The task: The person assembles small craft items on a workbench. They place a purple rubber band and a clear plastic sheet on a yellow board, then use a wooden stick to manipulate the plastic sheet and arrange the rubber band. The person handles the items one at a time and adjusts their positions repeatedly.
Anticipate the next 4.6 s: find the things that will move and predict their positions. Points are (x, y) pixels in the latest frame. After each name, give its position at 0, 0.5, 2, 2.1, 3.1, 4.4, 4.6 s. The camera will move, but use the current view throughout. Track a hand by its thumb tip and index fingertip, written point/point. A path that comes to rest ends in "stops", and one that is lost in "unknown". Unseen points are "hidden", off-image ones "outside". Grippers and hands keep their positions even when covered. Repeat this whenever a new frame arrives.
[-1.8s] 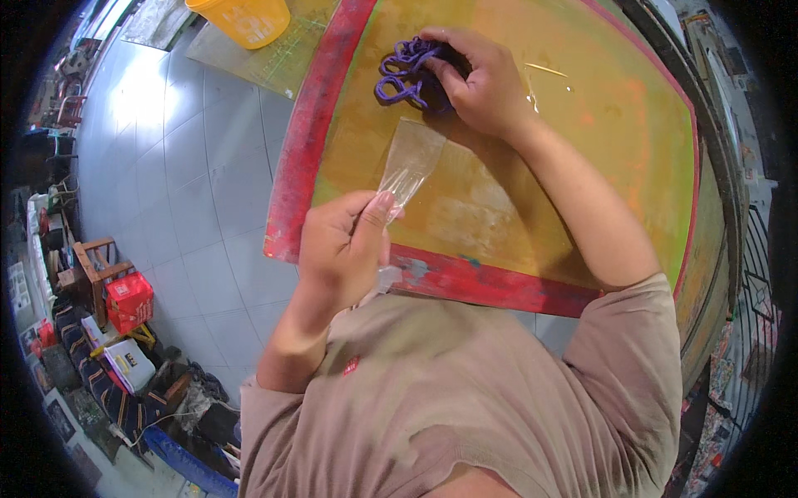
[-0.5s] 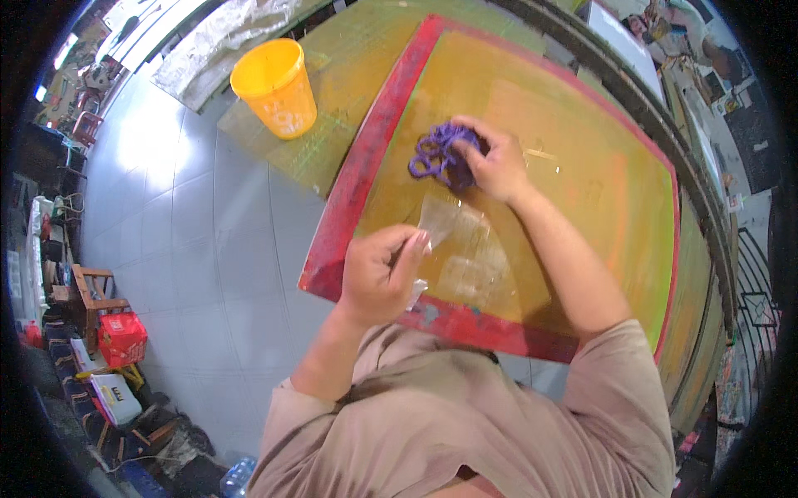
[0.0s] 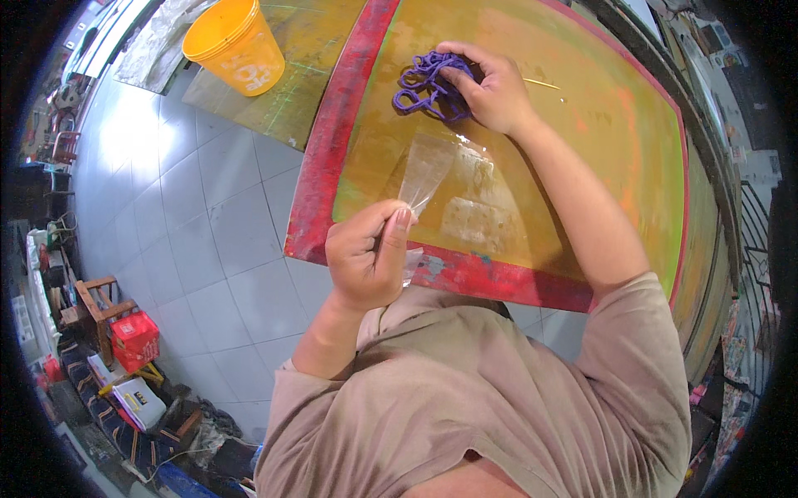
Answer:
purple stringy bundle: (431, 86) (432, 86) (434, 92) (437, 91) (446, 115) (480, 85) (474, 92)
clear plastic strip: (423, 177) (421, 181) (420, 210) (422, 210) (424, 189) stops
left hand: (401, 211)/(408, 217) (393, 220)/(401, 228) (397, 259)/(401, 262) (398, 260)/(401, 263) (403, 242)/(406, 243) unknown
right hand: (444, 72)/(438, 52) (444, 69)/(438, 50) (447, 79)/(440, 56) (450, 79)/(442, 55) (465, 112)/(447, 76) (464, 59)/(468, 80) (457, 11)/(497, 75)

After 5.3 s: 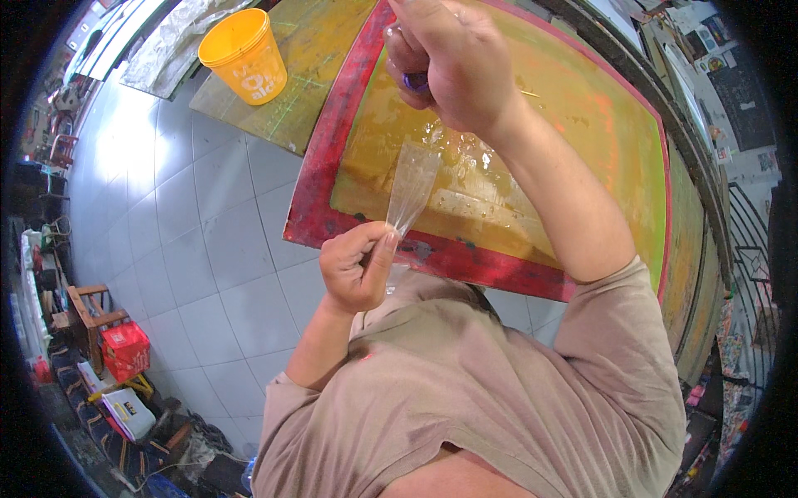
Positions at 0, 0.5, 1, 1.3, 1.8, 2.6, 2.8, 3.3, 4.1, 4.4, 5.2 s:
purple stringy bundle: (416, 82) (544, 114) (568, 154) stops
clear plastic strip: (411, 187) (412, 187) (405, 186) (399, 187) (402, 192) (400, 196) (399, 197) (400, 199) (398, 203) (403, 203) (397, 218)
thin wooden stick: (529, 93) (529, 93) (528, 92) (493, 127) (438, 138) (433, 137) (447, 144) (444, 149) (445, 158) (453, 153) (457, 163)
left hand: (388, 236)/(391, 237) (390, 234)/(393, 237) (372, 231)/(379, 232) (363, 234)/(372, 233) (370, 247)/(377, 241) (368, 254)/(373, 249) (369, 254)/(373, 253) (366, 263)/(370, 259) (362, 267)/(366, 263) (364, 259)/(378, 261) (399, 268)/(399, 298)
right hand: outside/(408, 62) (512, 110)/(517, 116) (532, 95)/(530, 90) (491, 129)/(488, 125) (446, 147)/(436, 143) (455, 148)/(447, 142) (466, 144)/(458, 142) (466, 158)/(461, 151) (467, 160)/(461, 153) (463, 156)/(459, 152) (460, 153)/(454, 150)

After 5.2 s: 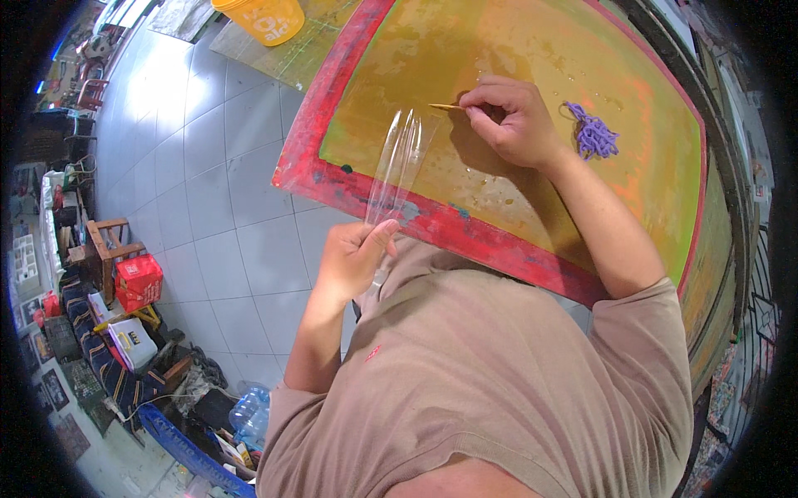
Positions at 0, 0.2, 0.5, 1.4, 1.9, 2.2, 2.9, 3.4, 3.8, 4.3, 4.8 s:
clear plastic strip: (398, 168) (394, 170) (395, 170) (392, 168) (391, 157) (405, 150) (401, 117) (396, 128) (397, 129) (398, 136) (398, 146)
thin wooden stick: (446, 107) (444, 104) (446, 101) (447, 118) (427, 98) (470, 72) (463, 79) (461, 80) (459, 83) (444, 119) (428, 119)
left hand: (391, 220)/(389, 252) (386, 229)/(380, 257) (380, 232)/(372, 259) (367, 232)/(361, 254) (370, 221)/(361, 243) (375, 215)/(417, 213) (399, 200)/(381, 133) (366, 227)/(376, 147) (364, 226)/(374, 152) (370, 222)/(376, 158) (371, 222)/(375, 172)
right hand: (473, 108)/(468, 104) (472, 107)/(466, 103) (474, 105)/(468, 101) (475, 126)/(473, 120) (453, 101)/(450, 98) (491, 84)/(488, 83) (483, 86)/(479, 81) (482, 86)/(478, 82) (482, 96)/(481, 92) (464, 131)/(467, 129) (451, 130)/(458, 131)

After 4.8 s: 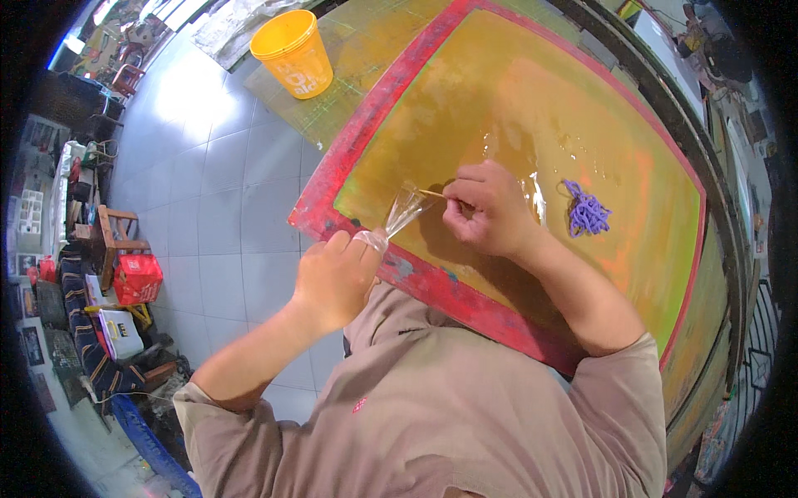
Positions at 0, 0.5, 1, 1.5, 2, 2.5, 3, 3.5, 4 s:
purple stringy bundle: (586, 212) (586, 212) (586, 212) (575, 205) (418, 150) (391, 212) (422, 125) (413, 210) (551, 219)
clear plastic strip: (403, 212) (401, 211) (401, 215) (395, 217) (392, 221) (384, 234) (399, 219) (390, 226) (393, 219)
thin wooden stick: (431, 193) (423, 186) (452, 188) (521, 148) stops
left hand: (370, 277)/(380, 233) (372, 279)/(379, 237) (372, 274)/(376, 243) (370, 274)/(369, 242) (372, 278)/(367, 247) (375, 273)/(369, 245) (373, 273)/(371, 245) (375, 269)/(372, 243) (373, 268)/(365, 248)
right hand: (452, 203)/(458, 204) (444, 197)/(447, 197) (479, 197)/(476, 190) (573, 227)/(576, 191) (439, 155)/(417, 149) (418, 204)/(393, 204) (430, 159)/(422, 147) (451, 200)/(430, 196) (561, 205)/(549, 183)

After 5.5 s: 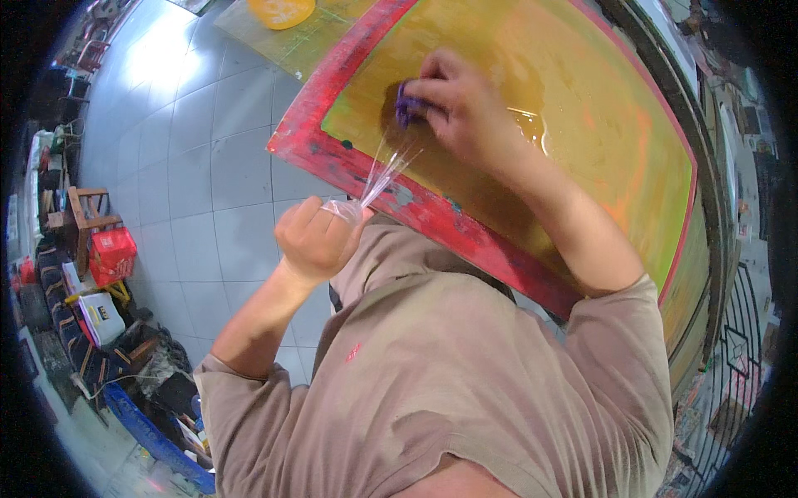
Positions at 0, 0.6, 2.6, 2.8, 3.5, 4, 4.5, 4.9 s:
purple stringy bundle: (409, 106) (395, 133) (567, 211) (556, 192) (563, 165) stops
clear plastic strip: (384, 172) (381, 185) (371, 205) (364, 188) (352, 192) (376, 159) (392, 165) (393, 166)
thin wooden stick: (521, 112) (521, 112) (521, 112) (521, 112) (495, 103) (419, 116) (434, 139) (447, 151)
left hand: (365, 212)/(342, 226) (369, 216)/(340, 232) (360, 236)/(334, 238) (348, 230)/(329, 219) (295, 304)/(288, 281) (389, 166)/(347, 167) (376, 152)/(362, 182) (378, 158)/(360, 185)
right hand: (421, 105)/(408, 90) (427, 139)/(407, 124) (555, 187)/(548, 167) (555, 171)/(548, 155) (520, 111)/(515, 106) (453, 117)/(449, 112) (459, 144)/(456, 142) (473, 159)/(467, 155)

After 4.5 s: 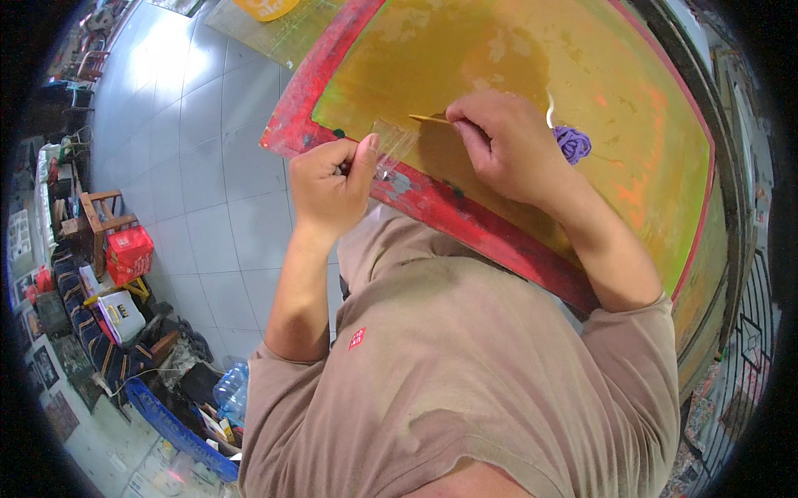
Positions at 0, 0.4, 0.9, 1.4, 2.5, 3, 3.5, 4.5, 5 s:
purple stringy bundle: (571, 144) (571, 144) (571, 144) (571, 144) (571, 144) (571, 144) (571, 144) (571, 144) (541, 152)
clear plastic strip: (390, 149) (391, 150) (391, 157) (389, 160) (383, 164) (378, 166) (377, 166) (374, 172) (382, 173)
thin wooden stick: (430, 120) (445, 131) (433, 140) (423, 139) (418, 137) (430, 152) (431, 153) (487, 104) (513, 82)
left hand: (372, 136)/(360, 169) (374, 143)/(358, 173) (370, 151)/(355, 181) (366, 156)/(350, 186) (359, 164)/(339, 195) (352, 172)/(334, 200) (348, 174)/(329, 205) (349, 174)/(330, 206) (372, 196)/(344, 229)
right hand: (461, 123)/(458, 121) (477, 138)/(471, 135) (470, 147)/(467, 143) (463, 145)/(459, 143) (455, 133)/(452, 134) (468, 150)/(463, 151) (467, 154)/(464, 155) (468, 92)/(468, 69) (533, 171)/(535, 136)

